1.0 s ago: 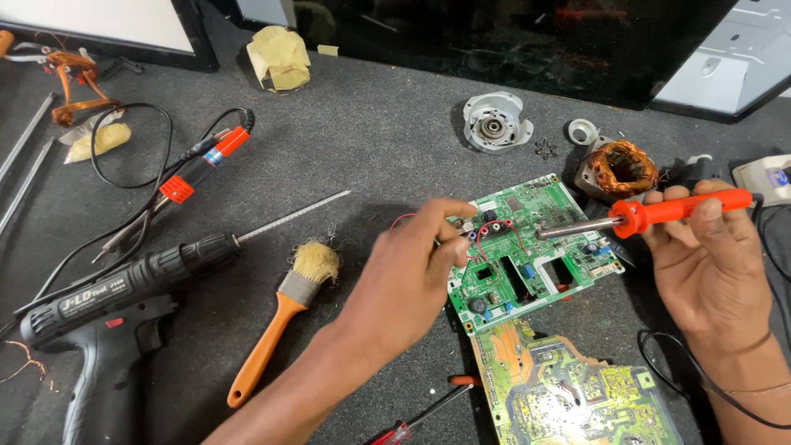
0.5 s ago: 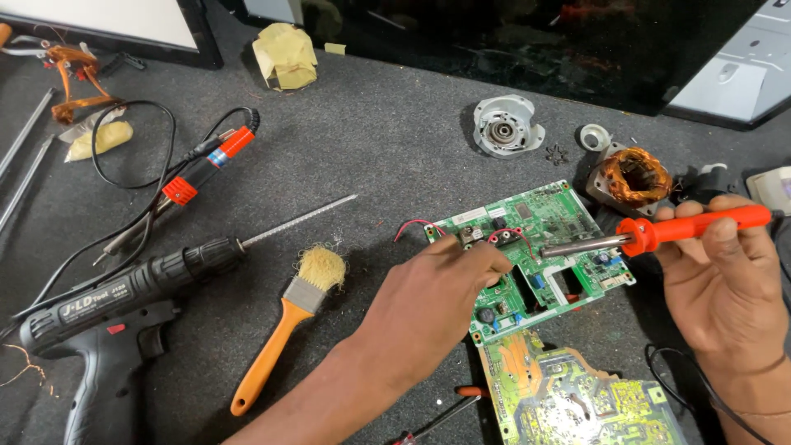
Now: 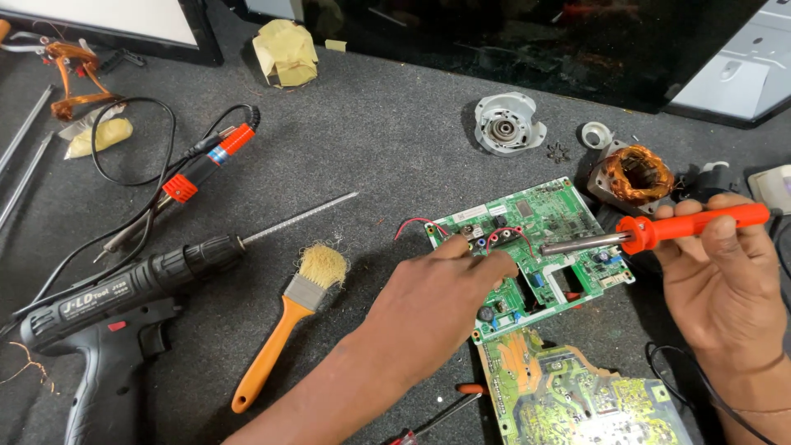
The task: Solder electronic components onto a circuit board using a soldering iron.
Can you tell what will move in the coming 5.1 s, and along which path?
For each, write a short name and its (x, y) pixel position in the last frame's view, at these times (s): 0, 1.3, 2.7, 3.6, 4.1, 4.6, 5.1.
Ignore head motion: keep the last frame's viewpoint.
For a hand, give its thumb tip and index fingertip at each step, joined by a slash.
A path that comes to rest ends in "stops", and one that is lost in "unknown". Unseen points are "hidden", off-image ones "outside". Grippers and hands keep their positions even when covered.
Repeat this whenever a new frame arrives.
orange-handled soldering iron: (661, 230) (628, 238) (632, 245) (636, 249) stops
left hand: (449, 298)/(501, 274) (465, 276)/(457, 288) (465, 269)/(457, 281) stops
right hand: (718, 225)/(713, 205) (680, 231)/(678, 214) (687, 243)/(694, 216) (697, 247)/(707, 219) (697, 251)/(705, 221) stops

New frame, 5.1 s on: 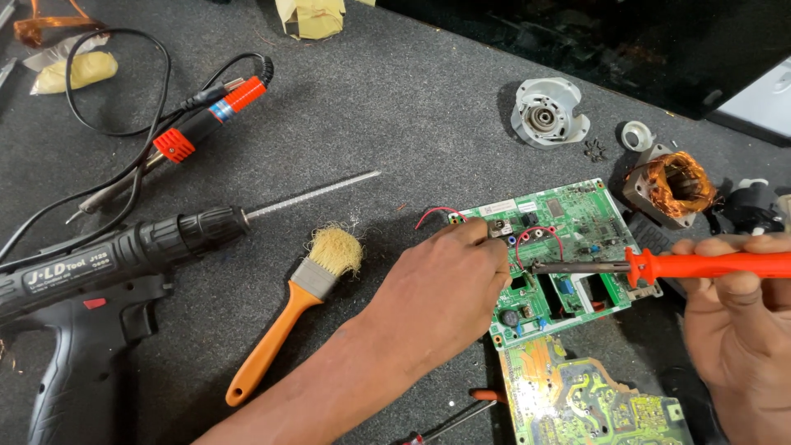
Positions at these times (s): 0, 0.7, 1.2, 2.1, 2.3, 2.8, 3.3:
left hand: (496, 270)/(488, 280) (500, 270)/(489, 283) (498, 268)/(490, 280) (490, 274)/(497, 275) stops

